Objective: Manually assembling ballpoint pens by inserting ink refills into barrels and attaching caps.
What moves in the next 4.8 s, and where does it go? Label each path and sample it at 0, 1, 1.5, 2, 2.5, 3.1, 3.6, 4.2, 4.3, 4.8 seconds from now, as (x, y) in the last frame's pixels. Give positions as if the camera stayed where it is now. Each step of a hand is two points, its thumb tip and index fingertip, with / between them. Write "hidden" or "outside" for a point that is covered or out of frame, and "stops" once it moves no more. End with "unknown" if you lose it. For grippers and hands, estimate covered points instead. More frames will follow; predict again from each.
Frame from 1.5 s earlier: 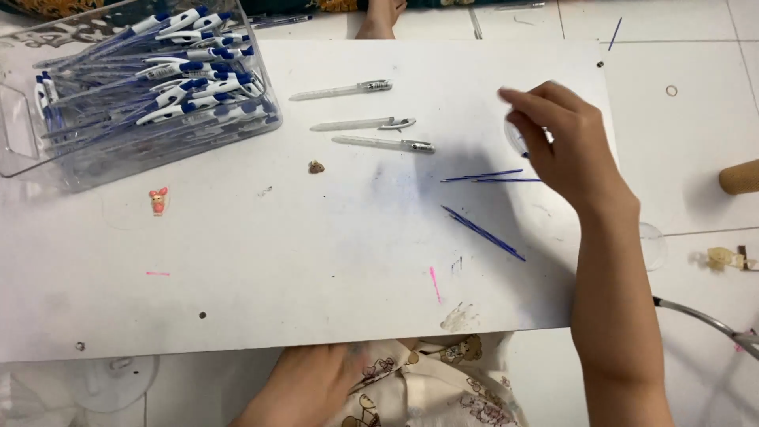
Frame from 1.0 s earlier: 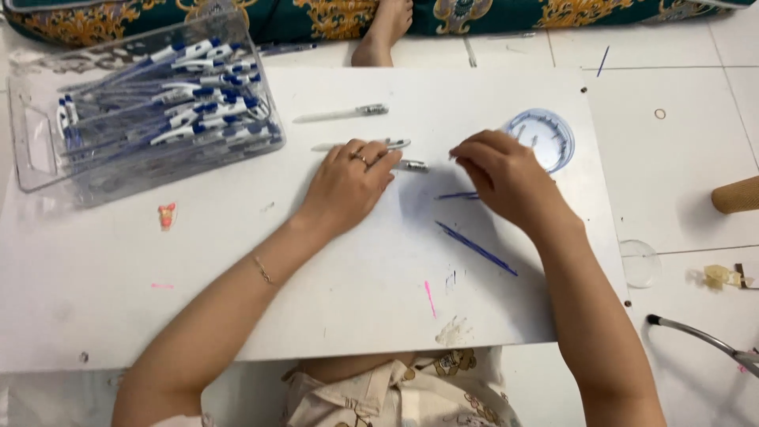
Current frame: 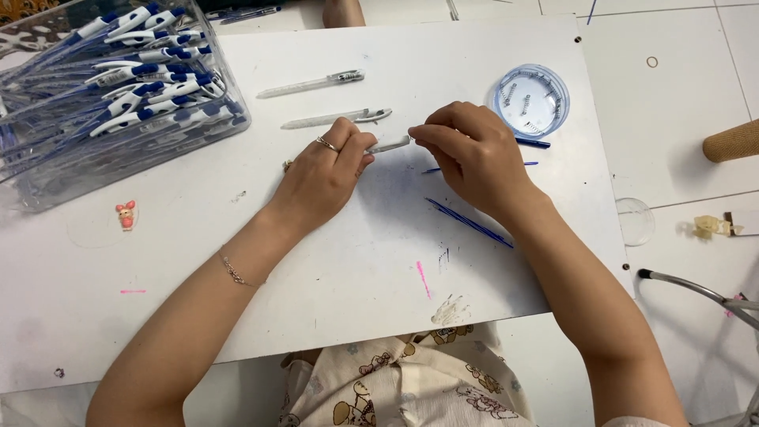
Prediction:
clear pen barrel with white clip: (382, 146) (379, 147) (390, 161) (390, 158) (391, 158) (360, 129) (364, 133) (373, 144) stops
blue ink refill: (435, 171) (458, 151) (442, 153) (458, 158) (458, 162) (407, 95) hidden hidden hidden hidden
blue plastic pen plunger: (533, 142) (533, 142) (533, 142) (533, 142) (533, 142) (533, 142) (516, 146) (480, 134) (466, 124) (420, 140)
left hand: (372, 152)/(369, 144) (371, 150)/(372, 142) (382, 159)/(379, 152) (378, 156)/(381, 148) (380, 157)/(382, 149) (356, 136)/(358, 122) (361, 140)/(363, 124) (369, 148)/(373, 135) stops
right hand: (425, 130)/(415, 133) (455, 154)/(455, 150) (442, 149)/(444, 152) (446, 156)/(448, 157) (441, 159)/(443, 161) (520, 161)/(516, 147) (540, 158)/(529, 143) (498, 141)/(500, 128) (486, 127)/(486, 113) (458, 132)/(453, 126)

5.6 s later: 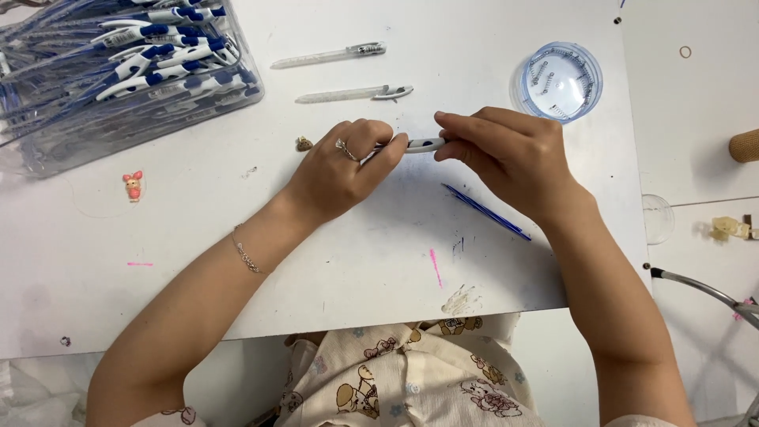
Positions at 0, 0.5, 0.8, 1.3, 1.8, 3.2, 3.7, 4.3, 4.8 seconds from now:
clear pen barrel with white clip: (355, 95) (355, 95) (355, 95) (355, 95) (394, 142) hidden (705, 238) (686, 214) outside
clear pen barrel with white clip: (328, 56) (328, 56) (328, 56) (341, 64) (392, 132) hidden (709, 246) (693, 227) outside
blue ink refill: (515, 163) (515, 163) (496, 155) (456, 209) hidden hidden hidden hidden hidden
blue ink refill: (484, 209) (484, 209) (484, 209) (480, 201) (475, 192) hidden hidden hidden hidden
blue ink refill: (492, 217) (492, 217) (492, 217) (490, 208) (487, 199) hidden hidden hidden hidden
clear plastic jar of blue parts: (657, 219) (657, 219) (657, 219) (657, 219) (657, 219) (657, 219) (657, 219) (660, 208) (719, 166)
left hand: (392, 140)/(403, 139) (156, 30)/outside (139, 31)/outside (342, 105)/(334, 58) (359, 139)/(385, 125) (360, 137)/(372, 123) (369, 130)/(377, 120) (359, 130)/(372, 117) (359, 133)/(374, 120)
right hand: (440, 145)/(436, 122) (514, 165)/(511, 144) (521, 163)/(516, 157) (463, 210)/(469, 205) (474, 202)/(471, 182) (685, 217)/(686, 221) (684, 247)/(688, 247) (669, 217)/(664, 230) (752, 190)/(740, 206)

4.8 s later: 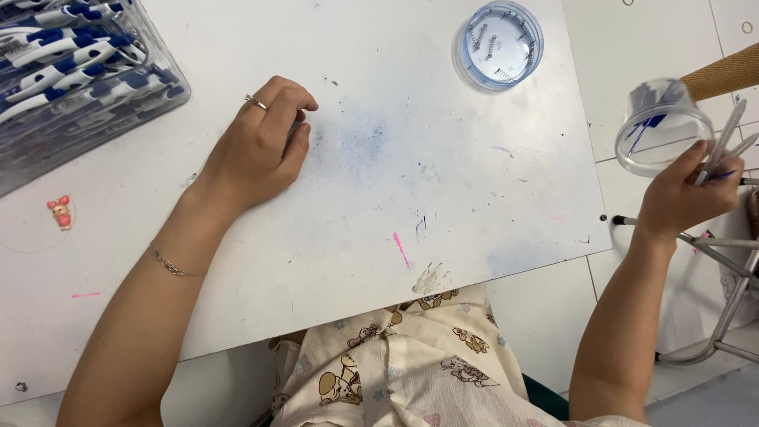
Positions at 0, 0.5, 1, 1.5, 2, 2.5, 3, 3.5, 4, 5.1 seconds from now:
clear pen barrel with white clip: (721, 142) (685, 153) (629, 170) (577, 172) (587, 166) (608, 151) (642, 125) (677, 146) (629, 190) (598, 198)
clear pen barrel with white clip: (738, 151) (715, 160) (677, 176) (619, 171) (631, 160) (655, 146) (691, 120) (726, 143) (680, 188) (646, 193)
clear plastic jar of blue parts: (662, 128) (684, 112) (542, 127) (525, 145) (529, 139) (539, 149) (539, 164) (574, 188) (553, 204) (543, 194)
left hand: (298, 124)/(310, 109) (303, 123)/(317, 113) (536, 189)/(542, 184) (560, 153)/(574, 144) (552, 121)/(550, 132) (545, 116)/(555, 110) (570, 171)/(569, 182) (460, 161)/(497, 151) (451, 147)/(462, 139) (504, 224)/(507, 238)
right hand: (711, 136)/(699, 154) (754, 129)/(720, 156) (629, 141)/(639, 144) (579, 159)/(590, 152) (582, 150)/(602, 149) (612, 145)/(627, 145) (639, 134)/(655, 146) (658, 150)/(679, 162) (614, 180)/(641, 179) (594, 200)/(615, 186)

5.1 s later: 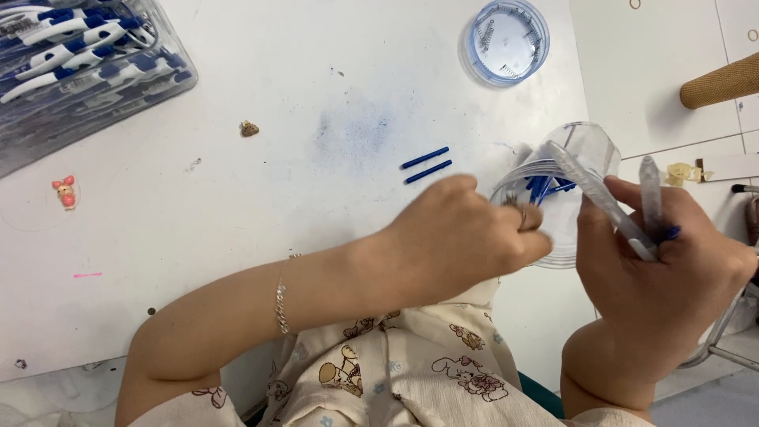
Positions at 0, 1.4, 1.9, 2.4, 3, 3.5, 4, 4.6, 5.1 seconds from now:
clear pen barrel with white clip: (601, 199) (571, 199) (565, 180) (579, 178) (611, 176) (644, 166) (661, 202) (669, 220) (617, 157)
clear pen barrel with white clip: (650, 196) (618, 171) (604, 150) (619, 148) (663, 137) (693, 139) (681, 195) (675, 221) (702, 96)
clear plastic jar of blue parts: (557, 190) (542, 204) (535, 198) (543, 198) (558, 201) (578, 206) (692, 181) (638, 212) (638, 215)
blue plastic pen plunger: (425, 158) hidden hidden hidden hidden hidden (435, 155) (448, 170) (425, 120)
blue plastic pen plunger: (428, 172) hidden hidden hidden hidden hidden (443, 167) (454, 176) (435, 127)
blue ink refill: hidden (524, 142) (512, 116) (496, 97) (539, 147) hidden hidden hidden hidden
left hand: (508, 222)/(510, 236) (519, 117)/(515, 100) (504, 102)/(501, 82) (484, 77)/(487, 60) (536, 135)/(530, 115) (565, 201)/(580, 161) (429, 168)/(430, 132) (435, 163)/(427, 157) (409, 125)/(405, 126)
right hand: (597, 201)/(619, 188) (571, 204)/(606, 179) (555, 201)/(595, 175) (569, 193)/(606, 174) (599, 182)/(638, 167) (624, 179)/(663, 167) (753, 165)/(735, 180) (660, 216)/(656, 231) (669, 102)/(638, 88)

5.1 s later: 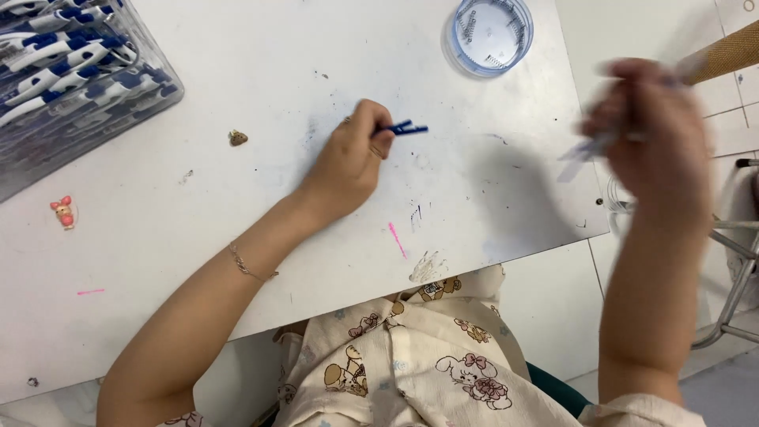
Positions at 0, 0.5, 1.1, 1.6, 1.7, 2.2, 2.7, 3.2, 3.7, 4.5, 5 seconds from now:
clear pen barrel with white clip: (599, 142) (348, 103) (316, 95) stops
clear pen barrel with white clip: (678, 74) (400, 27) (412, 18) (426, 19) (429, 15) (441, 33) outside (490, 20) (495, 19) outside (453, 72)
blue ink refill: hidden (377, 147) (356, 161) (356, 161) (356, 161) (356, 161) (356, 161) (356, 161) (372, 167) (309, 113) (277, 90)
blue plastic pen plunger: (400, 125) (326, 85) (351, 98) (327, 95) (320, 93) (336, 114) (330, 113) (346, 113) (363, 177) (304, 127) (277, 116)
blue plastic pen plunger: (410, 130) (341, 81) (361, 99) (345, 91) (339, 88) (358, 107) (348, 101) (355, 109) (369, 168) (309, 107) (283, 95)
left hand: (388, 130)/(386, 131) (324, 97)/(334, 79) (355, 122)/(350, 98) (337, 98)/(342, 95) (332, 96)/(339, 97) (354, 121)/(357, 124) (346, 118)/(353, 109) (351, 124)/(358, 108) (344, 151)/(347, 167) (325, 103)/(337, 112) (298, 86)/(312, 89)
right hand: (647, 83)/(614, 72) (388, 64)/(370, 54) (400, 58)/(394, 18) (409, 48)/(405, 27) (429, 41)/(413, 35) (434, 45)/(413, 43) (498, 20)/(482, 16) (479, 38)/(486, 30) (493, 38)/(495, 28) (503, 44)/(511, 35) (415, 106)/(415, 100)

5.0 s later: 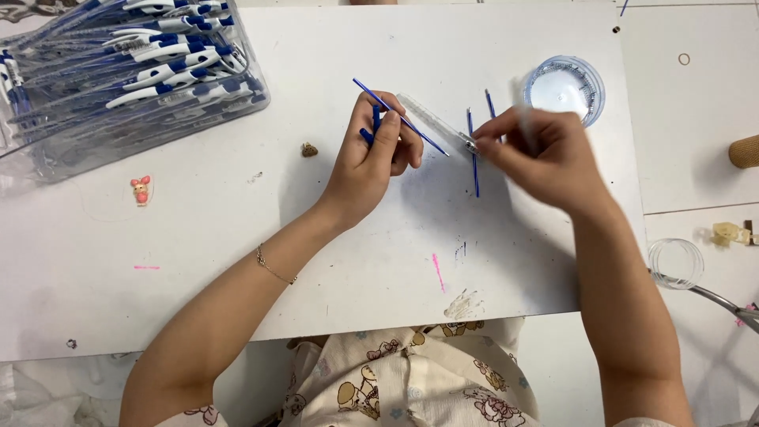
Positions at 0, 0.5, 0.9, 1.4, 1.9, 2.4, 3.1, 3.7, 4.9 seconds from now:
clear pen barrel with white clip: (436, 123) (436, 123) (436, 123) (436, 123) (423, 121) (455, 128) (456, 133) (482, 142) (454, 127)
clear pen barrel with white clip: (525, 121) (499, 138) (496, 139) (496, 143) (498, 144) (599, 114) (578, 122) (462, 197) (548, 152)
blue ink refill: (401, 117) (400, 123) (401, 123) (399, 125) (432, 121) (583, 83) (568, 90) hidden (446, 131)
blue plastic pen plunger: (366, 136) (373, 144) (372, 146) (372, 148) (408, 168) (408, 160) (403, 168) (429, 183) (404, 165)
blue plastic pen plunger: (376, 119) (383, 126) (382, 127) (381, 129) (420, 148) (418, 139) (412, 148) hidden (515, 110)
small metal spring: (471, 145) (450, 155) (448, 159) (449, 163) hidden hidden hidden hidden hidden
left hand: (392, 114)/(402, 117) (396, 120)/(406, 120) (393, 120)/(404, 121) (394, 119)/(404, 123) (428, 143)/(449, 135) (426, 137)/(425, 139) (429, 150)/(432, 150) (443, 155)/(439, 157) (434, 140)/(422, 138)
right hand: (483, 145)/(484, 140) (458, 167)/(457, 160) (456, 171)/(454, 162) (458, 173)/(456, 166) (460, 166)/(461, 160) (539, 110)/(537, 99) (513, 120)/(511, 100) (444, 149)/(437, 144) (514, 132)/(513, 91)

